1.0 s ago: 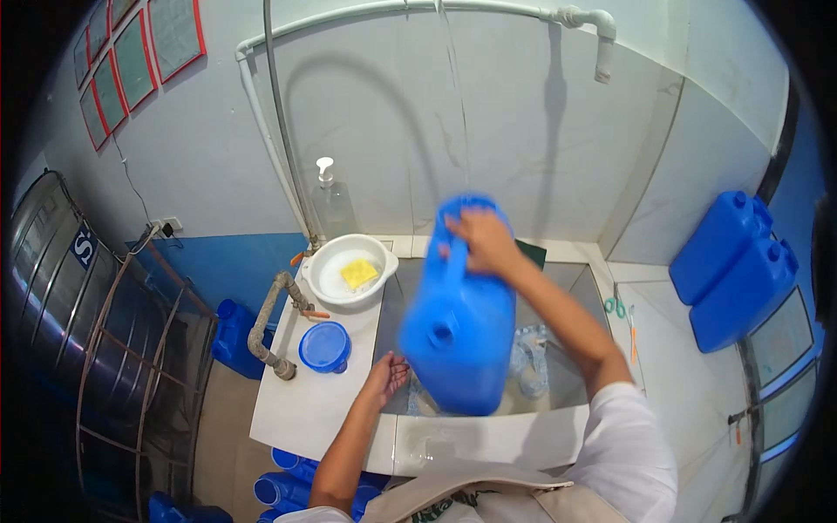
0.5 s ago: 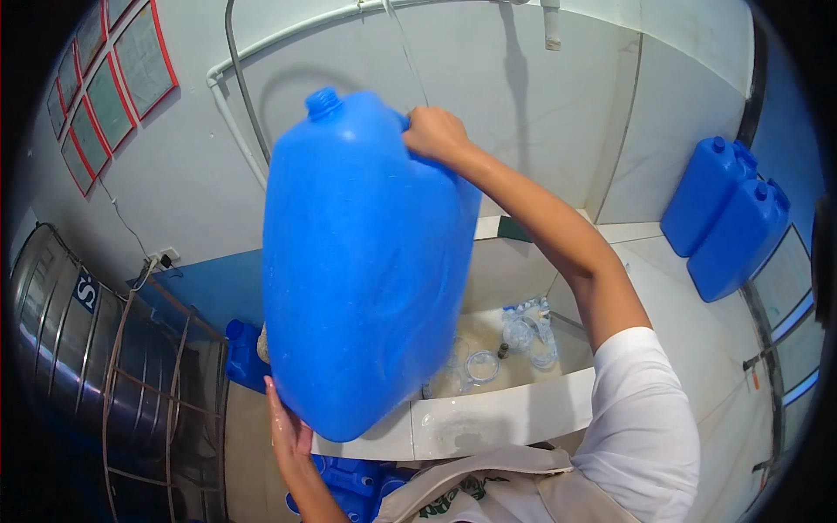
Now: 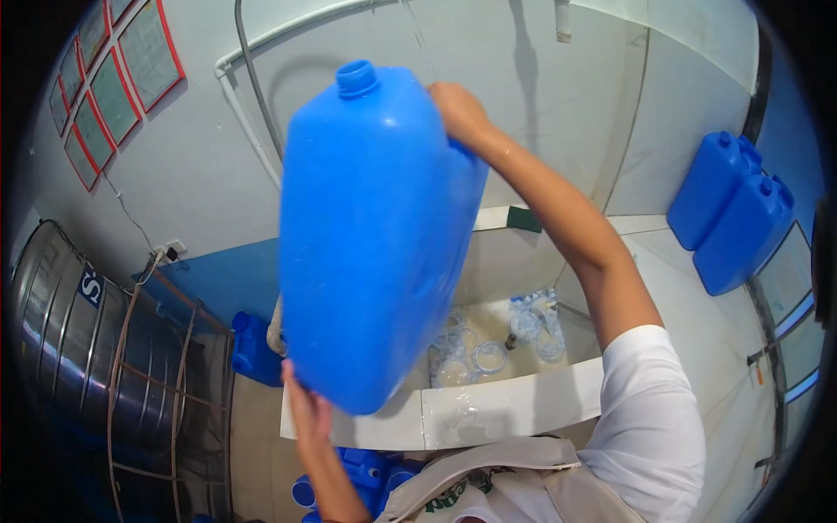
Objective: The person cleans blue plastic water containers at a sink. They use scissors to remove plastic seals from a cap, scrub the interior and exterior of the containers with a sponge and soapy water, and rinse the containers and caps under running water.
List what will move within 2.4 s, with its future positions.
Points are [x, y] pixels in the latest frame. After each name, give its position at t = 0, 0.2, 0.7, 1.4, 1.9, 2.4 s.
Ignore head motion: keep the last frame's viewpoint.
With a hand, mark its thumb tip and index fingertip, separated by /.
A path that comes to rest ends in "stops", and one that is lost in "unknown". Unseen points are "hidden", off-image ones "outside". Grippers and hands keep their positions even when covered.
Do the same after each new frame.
blue plastic water container: [375, 238] [419, 278] [395, 275] [421, 268] [408, 283] [377, 271]
left hand: [294, 367]/[315, 354] [313, 381]/[336, 369] [306, 373]/[335, 362] [326, 375]/[350, 363] [313, 383]/[337, 373] [296, 376]/[321, 364]
right hand: [415, 119]/[431, 114] [421, 149]/[436, 142] [419, 152]/[433, 145] [428, 146]/[444, 142] [425, 160]/[439, 151] [409, 147]/[424, 140]

